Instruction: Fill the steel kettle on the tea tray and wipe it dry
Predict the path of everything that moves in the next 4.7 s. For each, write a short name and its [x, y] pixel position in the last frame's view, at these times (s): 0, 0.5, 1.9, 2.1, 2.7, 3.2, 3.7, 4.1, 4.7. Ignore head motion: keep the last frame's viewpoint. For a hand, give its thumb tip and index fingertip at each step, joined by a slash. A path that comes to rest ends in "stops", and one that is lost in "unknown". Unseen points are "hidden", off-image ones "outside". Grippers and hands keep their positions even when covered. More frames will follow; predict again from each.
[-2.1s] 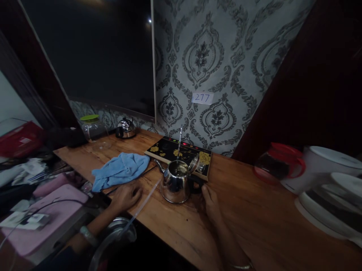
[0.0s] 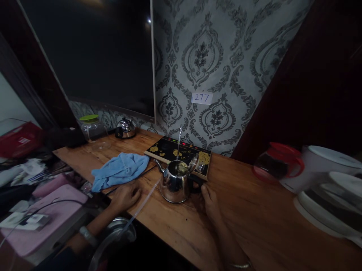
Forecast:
right hand: [202, 185]/[196, 185] [203, 185]/[196, 185] [206, 183]/[209, 172] stops

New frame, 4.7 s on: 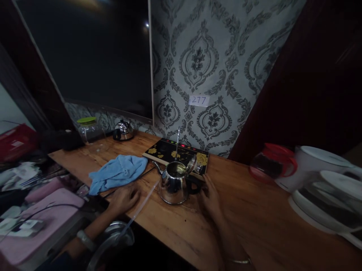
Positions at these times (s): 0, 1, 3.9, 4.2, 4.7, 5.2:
left hand: [138, 191]/[135, 196] [137, 191]/[136, 195] [174, 143]/[173, 141] unknown

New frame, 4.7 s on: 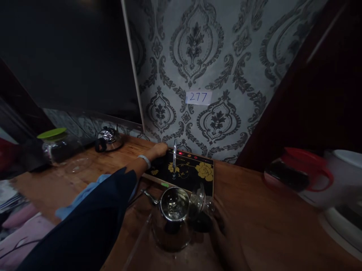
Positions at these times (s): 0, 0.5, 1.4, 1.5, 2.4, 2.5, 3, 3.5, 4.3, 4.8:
light blue cloth: [85, 194] [85, 194] [88, 204] [89, 203] [92, 208] stops
left hand: [167, 151]/[167, 151] [141, 162]/[146, 154] [120, 194]/[123, 183] [120, 195]/[123, 182] outside outside outside outside outside outside/[143, 259]
right hand: [210, 214]/[211, 198] [214, 215]/[215, 198] [224, 246]/[221, 244] [226, 247]/[223, 245] [240, 241]/[233, 237] [238, 243]/[231, 236] [233, 245]/[227, 239] [225, 245]/[221, 239] [214, 210]/[214, 192] [196, 204]/[189, 201]

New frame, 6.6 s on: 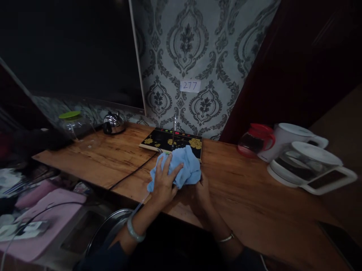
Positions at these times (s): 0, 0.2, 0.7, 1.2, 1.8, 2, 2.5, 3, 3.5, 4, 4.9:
steel kettle with black handle: [177, 167] [178, 167] [178, 173] [185, 172] [191, 177] [192, 179] [193, 177] [192, 178] [193, 176] [191, 179] [187, 176]
light blue cloth: [178, 167] [175, 180] [159, 169] [177, 182] [175, 188] [172, 171] [186, 200] [229, 229] [262, 216] [218, 179] [210, 181]
left hand: [173, 182]/[182, 166] [165, 192]/[177, 179] [157, 177]/[154, 164] [177, 193]/[177, 176] [172, 192]/[174, 181] [172, 175]/[168, 164] [183, 210]/[183, 197] [223, 234]/[228, 199] [212, 198]/[207, 186] [192, 185]/[195, 195] [180, 181]/[182, 194]
right hand: [191, 174]/[190, 170] [192, 172]/[189, 170] [192, 174]/[189, 178] [197, 183]/[191, 182] [204, 185]/[202, 193] [207, 185]/[204, 193] [207, 186]/[202, 186] [221, 232]/[227, 207] [267, 221]/[266, 214] [211, 187]/[220, 165] unknown

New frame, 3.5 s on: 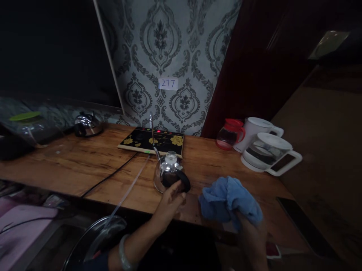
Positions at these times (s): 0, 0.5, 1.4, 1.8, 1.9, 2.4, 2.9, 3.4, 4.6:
light blue cloth: [229, 201] [189, 172] [186, 176] [185, 177] [185, 182] [173, 181] [177, 197] [186, 175] [154, 203]
left hand: [187, 192]/[184, 181] [168, 182]/[173, 191] [156, 179]/[160, 192] [156, 179]/[161, 192] [156, 179]/[161, 192] [157, 180]/[160, 192] [156, 179]/[160, 194] [156, 179]/[161, 192] [155, 214]/[140, 184]
right hand: [235, 205]/[235, 199] [185, 181]/[193, 159] unknown

